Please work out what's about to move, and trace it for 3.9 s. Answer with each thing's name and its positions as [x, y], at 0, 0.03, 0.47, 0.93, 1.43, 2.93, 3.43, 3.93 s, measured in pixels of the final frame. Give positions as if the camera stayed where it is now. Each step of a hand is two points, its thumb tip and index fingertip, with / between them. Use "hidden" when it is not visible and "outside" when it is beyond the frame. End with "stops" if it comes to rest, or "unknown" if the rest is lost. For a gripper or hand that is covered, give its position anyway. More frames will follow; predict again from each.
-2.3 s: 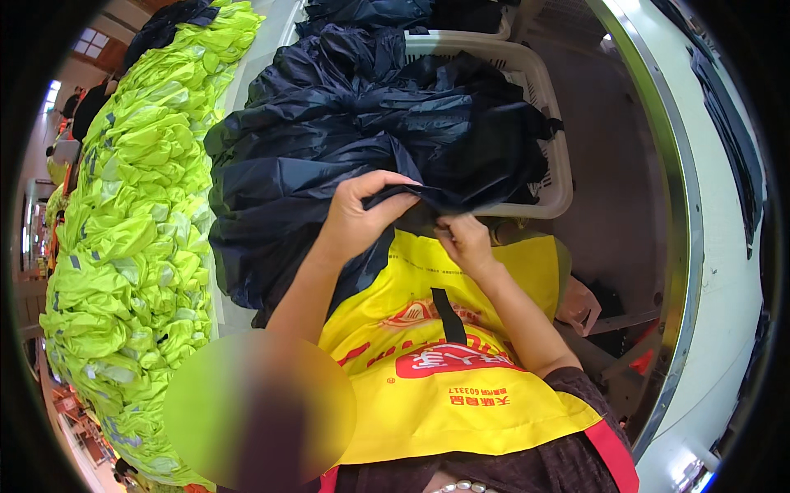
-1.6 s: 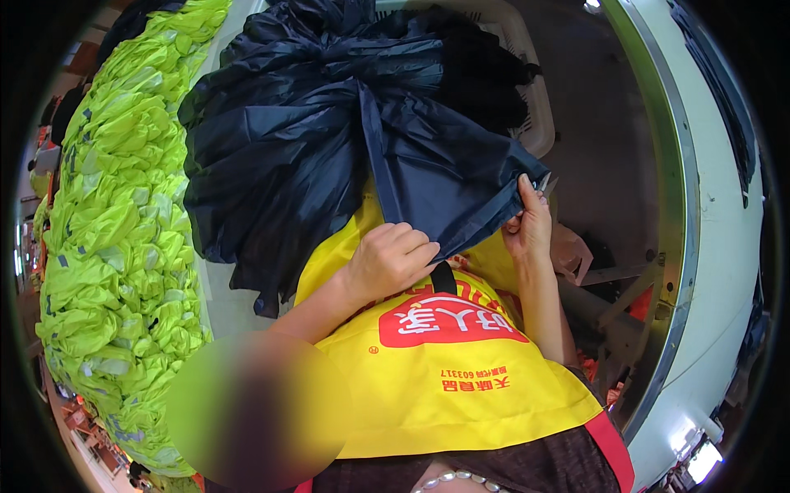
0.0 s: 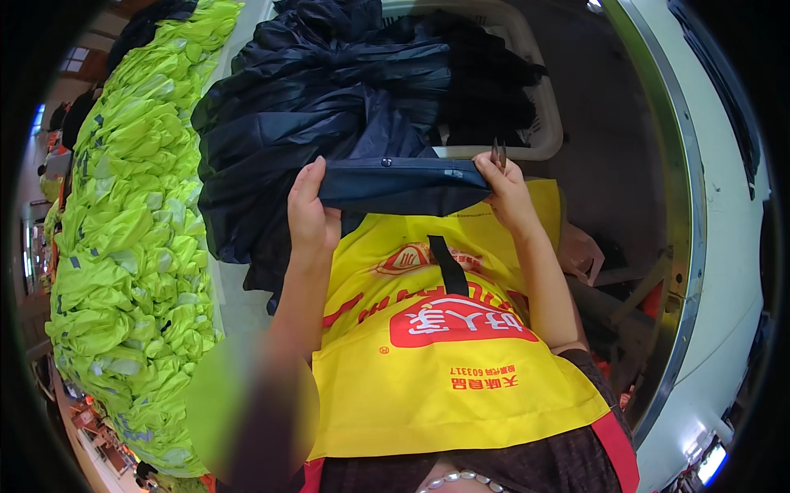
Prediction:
metal thread snips: [499, 157] [496, 155] [514, 170] [495, 186] [476, 180] [459, 74] [469, 149] [487, 146]
navy fabric garment piece: [401, 181] [399, 181] [410, 187] [422, 191] [421, 197] hidden hidden hidden
navy fabric garment piece: hidden hidden hidden hidden hidden [451, 60] [431, 143] [463, 195]
left hand: [316, 160]/[326, 161] [316, 160]/[326, 160] [338, 166]/[342, 163] [417, 157]/[419, 167] [417, 163]/[422, 177] [361, 195]/[361, 184] [378, 146]/[389, 140] [432, 211]/[434, 186]
right hand: [479, 161]/[474, 164] [478, 158]/[474, 162] [489, 171]/[485, 176] [469, 198]/[468, 189] [460, 188]/[463, 172] [450, 73]/[458, 78] [452, 158]/[461, 131] [471, 165]/[464, 165]

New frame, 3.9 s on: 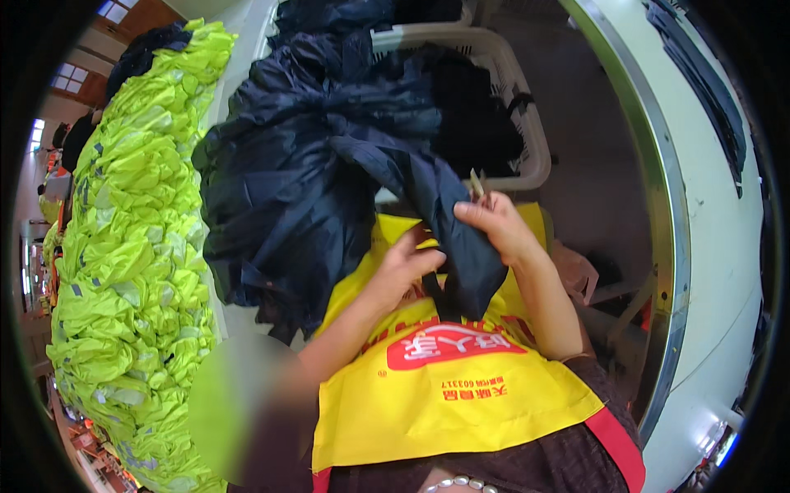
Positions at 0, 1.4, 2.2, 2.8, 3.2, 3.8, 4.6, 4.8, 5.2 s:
metal thread snips: [478, 187] [524, 245] [516, 306] [502, 249] [527, 255] [476, 314] [475, 268] [479, 266] [512, 190]
navy fabric garment piece: [457, 234] [467, 260] [444, 286] [449, 286] [449, 290] [436, 290] [444, 295] [443, 295] [343, 263]
left hand: [428, 251]/[429, 225] [448, 275]/[443, 221] [423, 303]/[428, 287] [434, 271]/[429, 235] [446, 253]/[451, 263] [450, 251]/[457, 258] [450, 251]/[459, 258] [450, 253]/[459, 258] [236, 230]/[249, 220]
right hand: [463, 207]/[457, 206] [505, 232]/[493, 237] [489, 323]/[494, 286] [478, 260]/[474, 267] [486, 267]/[486, 250] [470, 305]/[472, 298] [488, 280]/[488, 256] [491, 272]/[492, 254] [519, 200]/[504, 194]

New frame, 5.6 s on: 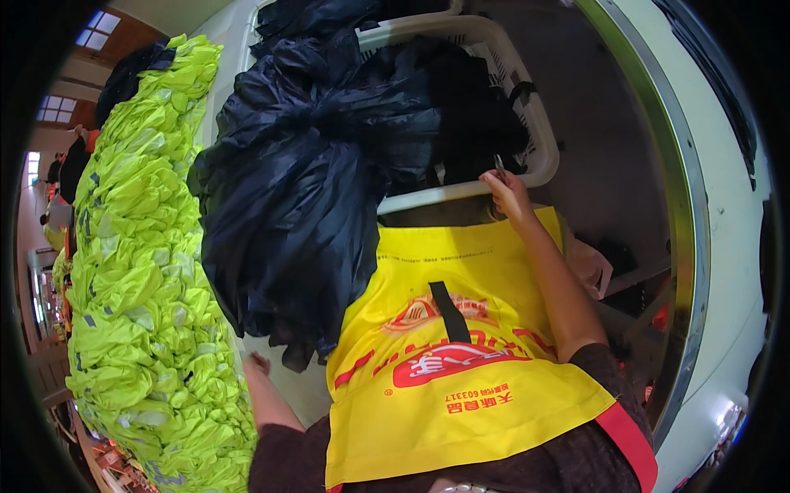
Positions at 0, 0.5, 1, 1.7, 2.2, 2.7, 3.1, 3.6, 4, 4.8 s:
metal thread snips: [500, 166] [444, 115] [451, 207] [547, 175] [573, 168] [505, 306] [512, 283] [499, 259] [487, 237] [519, 232]
navy fabric garment piece: hidden [431, 127] [445, 210] [495, 218] [481, 188] [477, 232] [452, 248] [456, 283] [431, 283] [463, 275]
left hand: [251, 349]/[256, 354] [343, 364]/[343, 370] [343, 353]/[343, 359] [344, 357]/[343, 362] [347, 356]/[346, 360] [412, 300]/[406, 274] [410, 228]/[412, 240] [430, 281]/[430, 276] [392, 288]/[405, 283] [465, 302]/[456, 285]
right hand: [486, 174]/[483, 177] [451, 117]/[448, 111] [442, 211]/[444, 204] [534, 189]/[546, 166] [551, 175]/[562, 177] [507, 293]/[509, 292] [510, 290]/[509, 283] [462, 270]/[471, 224] [474, 255]/[477, 262] [492, 246]/[495, 251]

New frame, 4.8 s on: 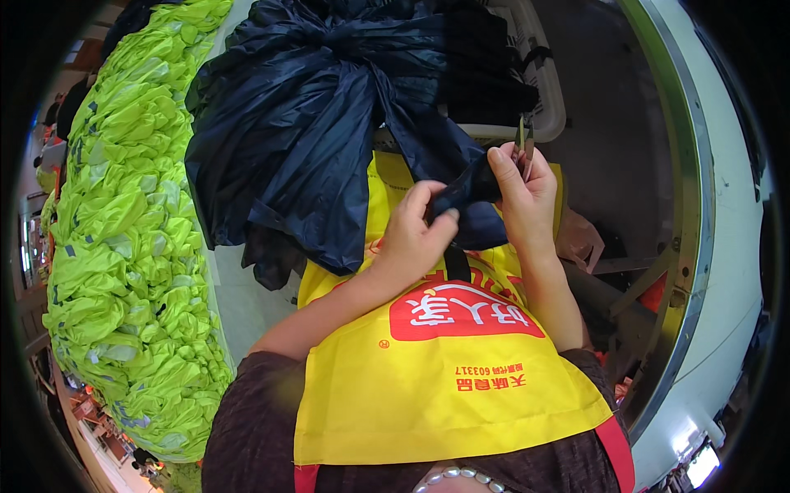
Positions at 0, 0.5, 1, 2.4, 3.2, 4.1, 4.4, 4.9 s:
metal thread snips: [523, 145] [510, 168] [470, 202] [463, 197] [447, 205] [488, 86] [498, 76] [497, 68]
navy fabric garment piece: [459, 185] [437, 200] [432, 207] [433, 213] [416, 201] hidden hidden hidden
navy fabric garment piece: hidden hidden hidden hidden hidden [498, 86] [488, 81] [493, 152]
left hand: [457, 217]/[449, 199] [426, 179]/[432, 189] [437, 186]/[445, 197] [436, 185]/[448, 195] [400, 184]/[411, 186] [217, 247]/[217, 245] [340, 127]/[342, 99] [312, 152]/[324, 131]
right hand: [494, 153]/[496, 162] [483, 183]/[496, 168] [457, 201]/[455, 191] [473, 211]/[473, 184] [443, 204]/[448, 189] [485, 92]/[489, 86] [501, 82]/[508, 83] [488, 68]/[472, 80]

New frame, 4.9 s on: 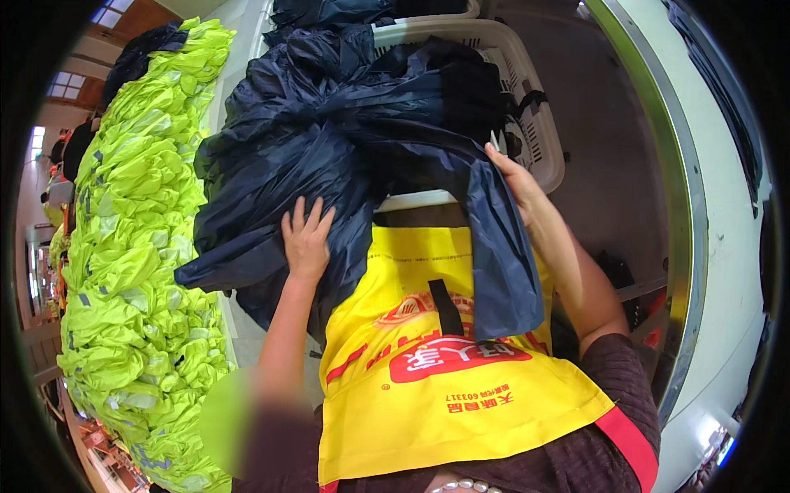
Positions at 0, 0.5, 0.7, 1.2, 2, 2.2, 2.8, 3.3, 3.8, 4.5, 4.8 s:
metal thread snips: [499, 144] [495, 179] [520, 204] [581, 278] [527, 260] [513, 250] [499, 286] [515, 312] [504, 301] [518, 280] [513, 304]
navy fabric garment piece: [496, 234] [487, 273] [445, 280] [450, 274] [445, 305] [443, 308] [442, 315] [450, 315] [453, 318] stops
left hand: [323, 232]/[333, 211] [476, 348]/[482, 312] [398, 276]/[412, 261] [344, 315]/[351, 306] [449, 277]/[457, 278] [435, 272]/[445, 281] [450, 300]/[450, 279] [469, 287]/[475, 285] [464, 284]/[476, 292] [470, 285]/[481, 292] [465, 278]/[477, 285]
right hand: [489, 145]/[474, 160] [483, 170]/[454, 186] [526, 225]/[498, 225] [554, 276]/[555, 260] [499, 279]/[496, 271] [495, 258]/[488, 269] [494, 284]/[494, 278] [493, 312]/[496, 306] [506, 317]/[505, 289] [516, 298]/[521, 270] [513, 321]/[517, 291]

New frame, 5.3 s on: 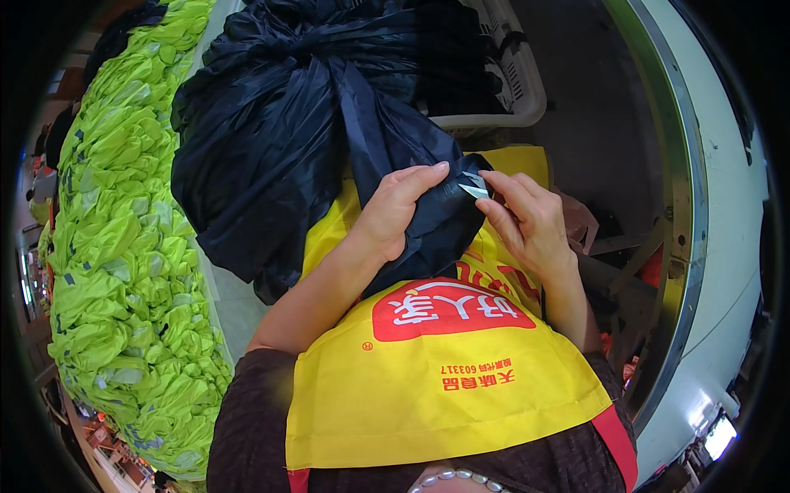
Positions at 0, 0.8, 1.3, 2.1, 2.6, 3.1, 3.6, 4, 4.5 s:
metal thread snips: [476, 186] [494, 179] [486, 116] [433, 91] [388, 63] [407, 94] [432, 140] [450, 153] [478, 175]
navy fabric garment piece: [434, 222] [433, 210] [216, 161] [269, 131] [212, 171] [221, 197] hidden hidden hidden
navy fabric garment piece: hidden hidden hidden [416, 94] [369, 100] [350, 157] [370, 191] [377, 185] [410, 184]
left hand: [439, 164]/[458, 175] [440, 165]/[458, 174] [124, 191]/[132, 174] [222, 161]/[202, 134] [262, 181]/[277, 154] [305, 141]/[341, 135] [361, 184]/[370, 179] [353, 179]/[377, 173] [410, 204]/[399, 183]
right hand: [480, 205]/[486, 178] [470, 184]/[473, 160] [464, 120]/[454, 126] [437, 94]/[438, 91] [387, 72]/[395, 83] [387, 91]/[385, 99] [402, 162]/[405, 146] [434, 209]/[433, 193] [444, 182]/[449, 179]

